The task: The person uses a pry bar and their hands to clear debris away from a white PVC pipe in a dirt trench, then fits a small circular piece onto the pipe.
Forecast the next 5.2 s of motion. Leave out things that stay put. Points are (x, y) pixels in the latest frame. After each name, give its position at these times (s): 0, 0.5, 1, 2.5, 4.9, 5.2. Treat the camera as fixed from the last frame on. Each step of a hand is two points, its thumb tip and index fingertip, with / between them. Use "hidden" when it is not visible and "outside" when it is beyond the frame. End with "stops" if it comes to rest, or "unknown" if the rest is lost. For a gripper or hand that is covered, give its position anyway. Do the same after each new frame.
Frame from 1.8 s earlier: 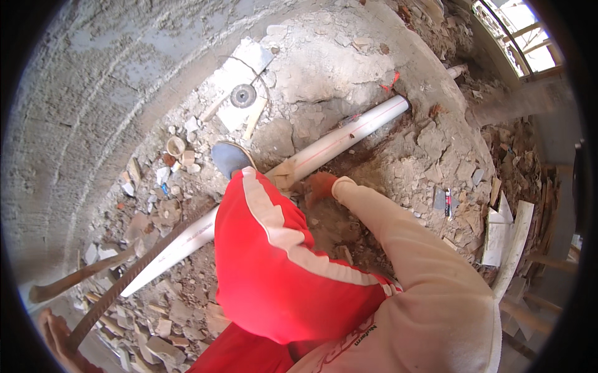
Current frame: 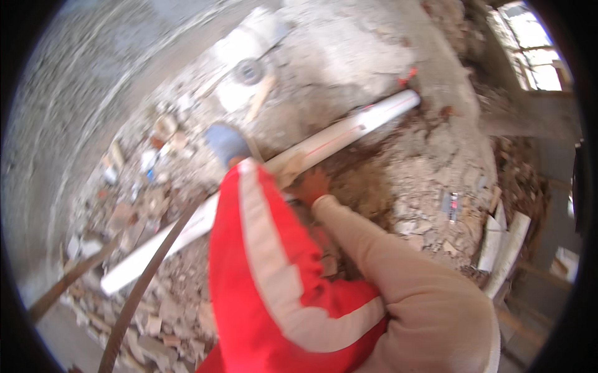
rusty ribbed steel pry bar: hidden hidden hidden (136, 286) (107, 261) (85, 251)
right hand: (285, 191)/(310, 167) (274, 207)/(287, 191) (269, 211)/(278, 196) (270, 220)/(266, 195) (403, 224)/(414, 204) (406, 220)/(416, 203)

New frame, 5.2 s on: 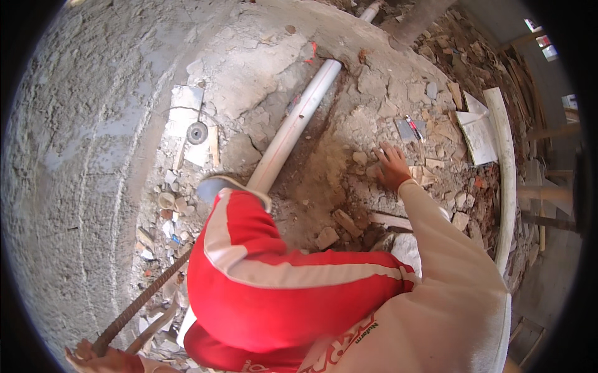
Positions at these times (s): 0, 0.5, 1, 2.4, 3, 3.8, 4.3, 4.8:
rusty ribbed steel pry bar: (145, 297) (158, 283) (165, 277) (181, 281) (172, 284) (167, 257) (139, 254) (144, 303)
right hand: (380, 168)/(378, 149) (383, 164)/(378, 151) (339, 100)/(339, 93) (316, 141)/(316, 126) (313, 144)/(312, 134) (388, 128)/(381, 123) (330, 124)/(324, 125) (277, 227)/(270, 231)

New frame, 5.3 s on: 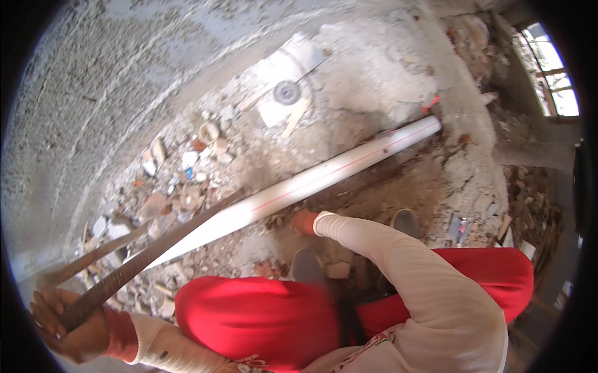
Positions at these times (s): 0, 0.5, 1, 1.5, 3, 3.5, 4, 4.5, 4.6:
rusty ribbed steel pry bar: (154, 252) (148, 244) (302, 301) (496, 222) (397, 180) (387, 182) (389, 170) (389, 173) (389, 166)
right hand: (300, 237)/(296, 232) (497, 225)/(501, 213) (459, 220)/(438, 216) (421, 164)/(394, 166) (380, 180)/(371, 184) (374, 181)/(366, 188) (361, 172)/(358, 176) (375, 173)/(365, 177) (372, 168)/(360, 173)

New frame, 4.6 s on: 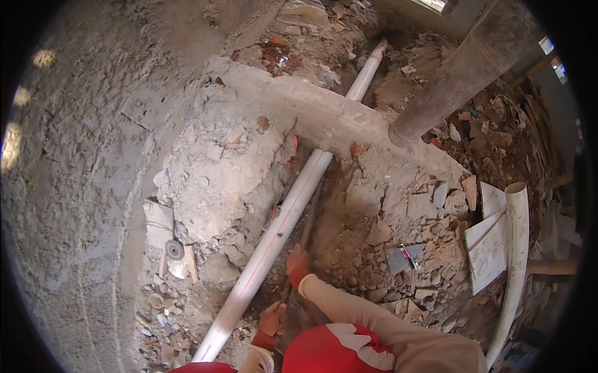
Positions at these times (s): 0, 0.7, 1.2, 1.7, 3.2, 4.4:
rusty ribbed steel pry bar: (305, 238) (323, 238) (324, 231) (318, 228) (325, 238) (295, 273)
left hand: (285, 305)/(285, 312) (304, 318)/(300, 312) (308, 304)/(305, 298) (300, 294)/(303, 294) (313, 309)/(303, 296) (271, 351)/(274, 345)
right hand: (296, 246)/(289, 255) (312, 248)/(306, 261) (317, 236)/(312, 248) (311, 229)/(306, 240) (317, 248)/(312, 260) (279, 290)/(279, 297)

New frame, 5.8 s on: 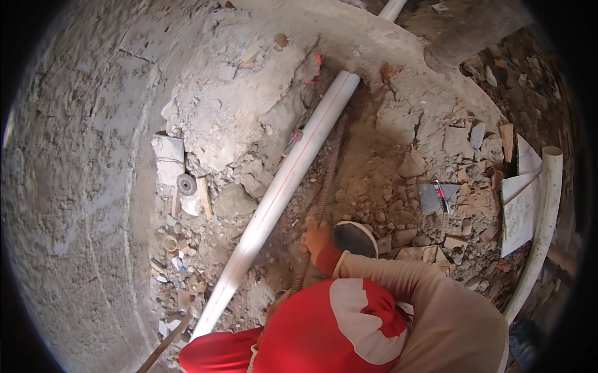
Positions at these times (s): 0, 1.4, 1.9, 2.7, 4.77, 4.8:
rusty ribbed steel pry bar: (320, 207) (325, 185) (301, 230) (325, 199) (340, 161) (340, 163)
left hand: (299, 294)/(297, 284) (310, 270)/(308, 264) (280, 324)/(283, 313) (309, 286)/(306, 280) (328, 236)/(316, 225) (330, 241)/(318, 230)
right hand: (308, 216)/(308, 225) (314, 192)/(316, 198) (289, 243)/(289, 251) (313, 208)/(313, 216) (332, 160)/(331, 166) (332, 165)/(333, 171)

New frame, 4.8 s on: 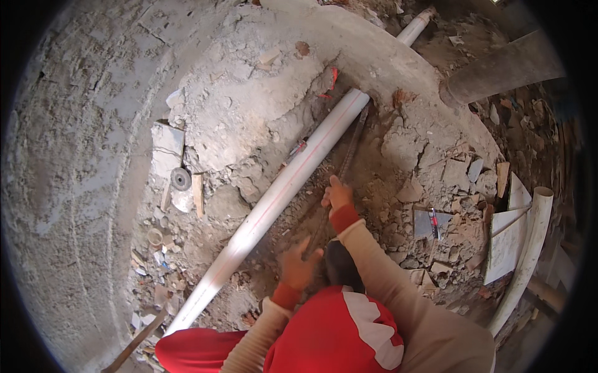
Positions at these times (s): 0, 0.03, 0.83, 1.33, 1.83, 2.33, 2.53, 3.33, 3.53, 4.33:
rusty ribbed steel pry bar: (341, 177) (341, 179) (348, 163) (316, 213) (294, 198) (326, 212) (316, 222) (313, 213) (313, 215) (299, 213)
left hand: (322, 251)/(310, 238) (324, 257)/(311, 244) (330, 228)/(323, 221) (281, 315)/(272, 295) (274, 291)/(264, 269) (288, 306)/(280, 286) (286, 314)/(281, 297) (291, 289)/(283, 282) (295, 287)/(285, 280) (280, 313)/(272, 310)
right hand: (332, 175)/(330, 180) (332, 180)/(331, 185) (342, 153)/(340, 159) (300, 224)/(298, 230) (282, 200)/(280, 204) (309, 220)/(307, 229) (301, 231)/(300, 239) (293, 235)/(303, 228) (296, 237)/(301, 233) (280, 249)/(280, 251)

